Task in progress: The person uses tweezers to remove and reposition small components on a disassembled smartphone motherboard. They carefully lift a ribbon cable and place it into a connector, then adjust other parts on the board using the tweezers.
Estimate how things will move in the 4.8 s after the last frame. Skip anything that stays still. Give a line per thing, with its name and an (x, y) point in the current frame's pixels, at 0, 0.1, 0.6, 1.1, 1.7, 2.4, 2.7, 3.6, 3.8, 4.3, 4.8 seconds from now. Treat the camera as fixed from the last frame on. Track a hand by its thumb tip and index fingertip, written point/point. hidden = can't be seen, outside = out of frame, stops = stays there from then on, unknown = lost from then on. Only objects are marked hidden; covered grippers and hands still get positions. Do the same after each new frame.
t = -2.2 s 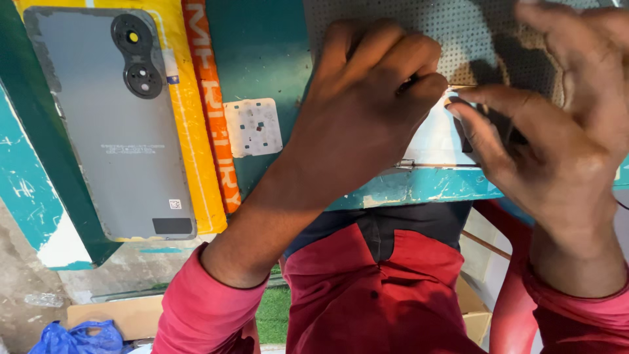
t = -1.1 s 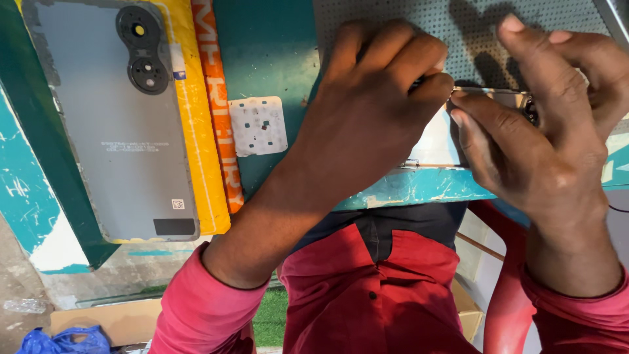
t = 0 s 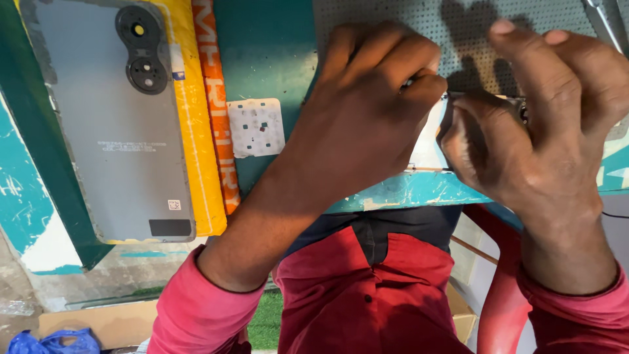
thin black antenna cable: (450, 94) (450, 95) (461, 97) (472, 104) (470, 109) (477, 99) (478, 99) (485, 96) (461, 91) (447, 89) (455, 85)
left hand: (424, 107)/(426, 94) (423, 110)/(425, 95) (428, 105)/(449, 83) (421, 105)/(454, 79) (418, 109)/(452, 81) (395, 102)/(446, 62) (392, 105)/(445, 67) (404, 132)/(475, 84) (408, 115)/(450, 76) (402, 121)/(415, 94) (406, 125)/(412, 96)
right hand: (475, 114)/(477, 98) (475, 115)/(478, 100) (485, 122)/(492, 106) (482, 127)/(503, 111) (487, 124)/(507, 111) (521, 121)/(541, 119) (525, 127)/(540, 121) (497, 124)/(525, 102) (460, 113)/(478, 90) (473, 103)/(465, 92) (473, 108)/(460, 94)

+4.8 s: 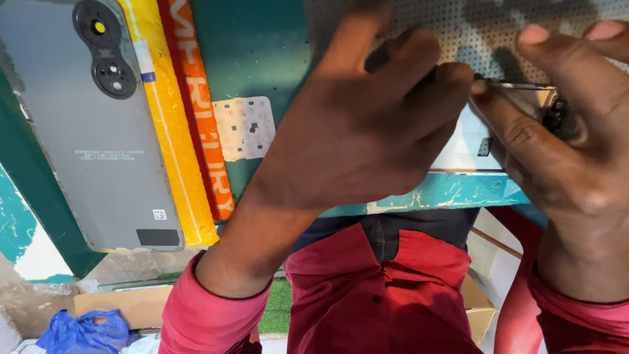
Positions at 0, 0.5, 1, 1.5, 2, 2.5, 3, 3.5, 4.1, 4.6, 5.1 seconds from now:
thin black antenna cable: (479, 80) (471, 82) (475, 89) (472, 92) (480, 94) (487, 96) (492, 94) (509, 102) hidden hidden hidden
left hand: (420, 128)/(428, 94) (417, 112)/(441, 90) (418, 117)/(432, 96) (438, 110)/(430, 98) (440, 112)/(441, 88) (429, 113)/(427, 103) (423, 104)/(423, 98) (471, 97)/(460, 112) (495, 114)/(474, 111) (491, 122)/(494, 101) (484, 113)/(487, 97)
right hand: (499, 104)/(485, 89) (504, 113)/(485, 92) (495, 112)/(498, 99) (499, 114)/(503, 99) (499, 109)/(504, 94) (512, 103)/(522, 90) (530, 115)/(536, 93) (524, 124)/(545, 96) (521, 137)/(554, 113) (526, 128)/(552, 111) (530, 130)/(551, 108)

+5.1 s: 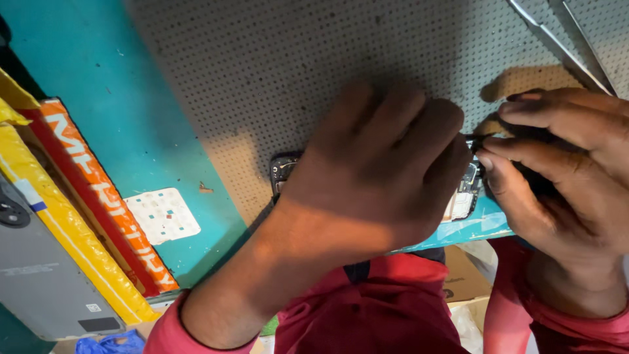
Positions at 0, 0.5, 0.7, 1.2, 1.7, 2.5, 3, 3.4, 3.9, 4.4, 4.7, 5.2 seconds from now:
left hand: (420, 166)/(419, 152) (421, 160)/(418, 147) (418, 158)/(415, 146) (423, 155)/(410, 150) (421, 154)/(413, 149) (416, 158)/(416, 147) (426, 163)/(415, 150) (426, 163)/(416, 151) (423, 162)/(413, 147) (410, 164)/(402, 147) (409, 160)/(402, 147) (421, 159)/(413, 140)
right hand: (484, 154)/(499, 137) (460, 169)/(484, 147) (453, 177)/(480, 150) (450, 178)/(484, 149) (472, 170)/(497, 149) (474, 162)/(492, 138) (474, 161)/(490, 139) (470, 160)/(488, 142) (470, 161)/(489, 143) (472, 165)/(491, 149) (468, 162)/(488, 148) (469, 162)/(484, 142)

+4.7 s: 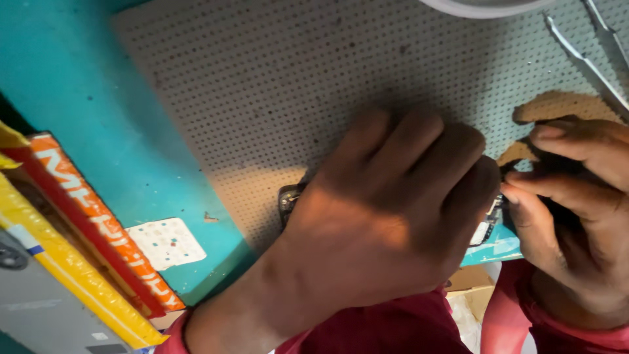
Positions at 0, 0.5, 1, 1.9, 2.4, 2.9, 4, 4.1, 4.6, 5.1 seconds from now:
left hand: (453, 200)/(444, 184) (466, 199)/(457, 178) (449, 195)/(449, 173) (453, 191)/(457, 170) (465, 202)/(450, 175) (471, 201)/(452, 181) (472, 211)/(476, 178) (474, 211)/(480, 174) (452, 206)/(460, 178) (447, 201)/(454, 188)
right hand: (496, 184)/(521, 173) (501, 187)/(522, 170) (501, 186)/(522, 167) (484, 197)/(515, 179) (484, 192)/(514, 177) (488, 198)/(522, 173) (498, 202)/(512, 181) (495, 202)/(511, 179) (485, 205)/(511, 184) (492, 199)/(504, 183)

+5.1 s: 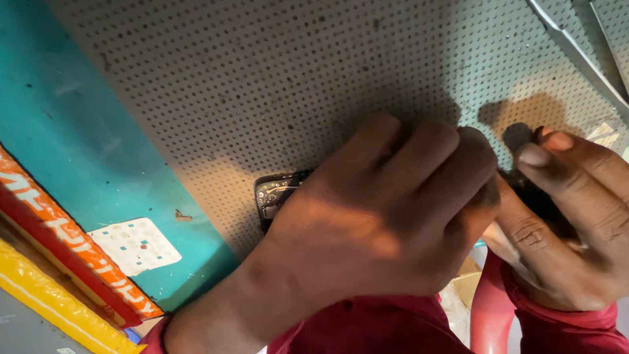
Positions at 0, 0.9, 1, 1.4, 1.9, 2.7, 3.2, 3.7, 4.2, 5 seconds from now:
left hand: (433, 191)/(439, 178) (433, 190)/(433, 168) (436, 192)/(434, 165) (428, 193)/(431, 165) (416, 192)/(421, 173) (418, 176)/(410, 182) (411, 182)/(412, 176) (437, 190)/(423, 178) (428, 190)/(421, 173) (415, 174)/(400, 172)
right hand: (477, 186)/(488, 169) (476, 187)/(492, 165) (472, 187)/(483, 170) (465, 191)/(474, 173) (457, 216)/(480, 185) (475, 209)/(487, 167) (462, 201)/(471, 170) (450, 221)/(478, 165) (463, 199)/(494, 156) (455, 225)/(472, 166)

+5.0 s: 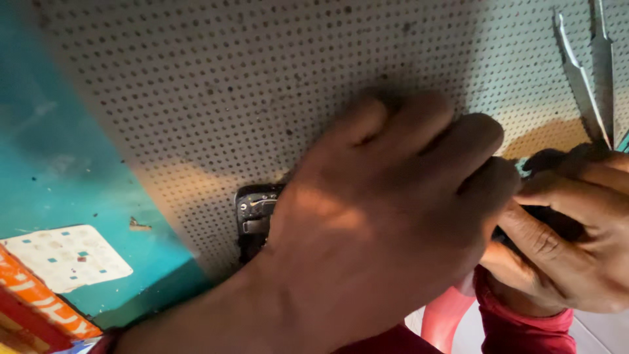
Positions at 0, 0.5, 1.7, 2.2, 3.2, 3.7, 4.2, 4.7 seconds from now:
metal tweezers: (591, 81) (597, 91) (617, 309) (572, 236) (549, 239) (548, 237) (532, 262) (539, 246)
left hand: (464, 212)/(449, 207) (464, 205)/(450, 218) (476, 210)/(478, 207) (477, 219)/(475, 211) (486, 222)/(469, 212) (467, 224)/(455, 220) (487, 218)/(467, 221) (489, 225)/(473, 211)
right hand: (457, 255)/(482, 199) (494, 205)/(530, 152) (508, 209)/(525, 182) (505, 218)/(506, 201) (485, 220)/(499, 198) (482, 227)/(506, 195) (464, 235)/(487, 202) (471, 224)/(492, 191)

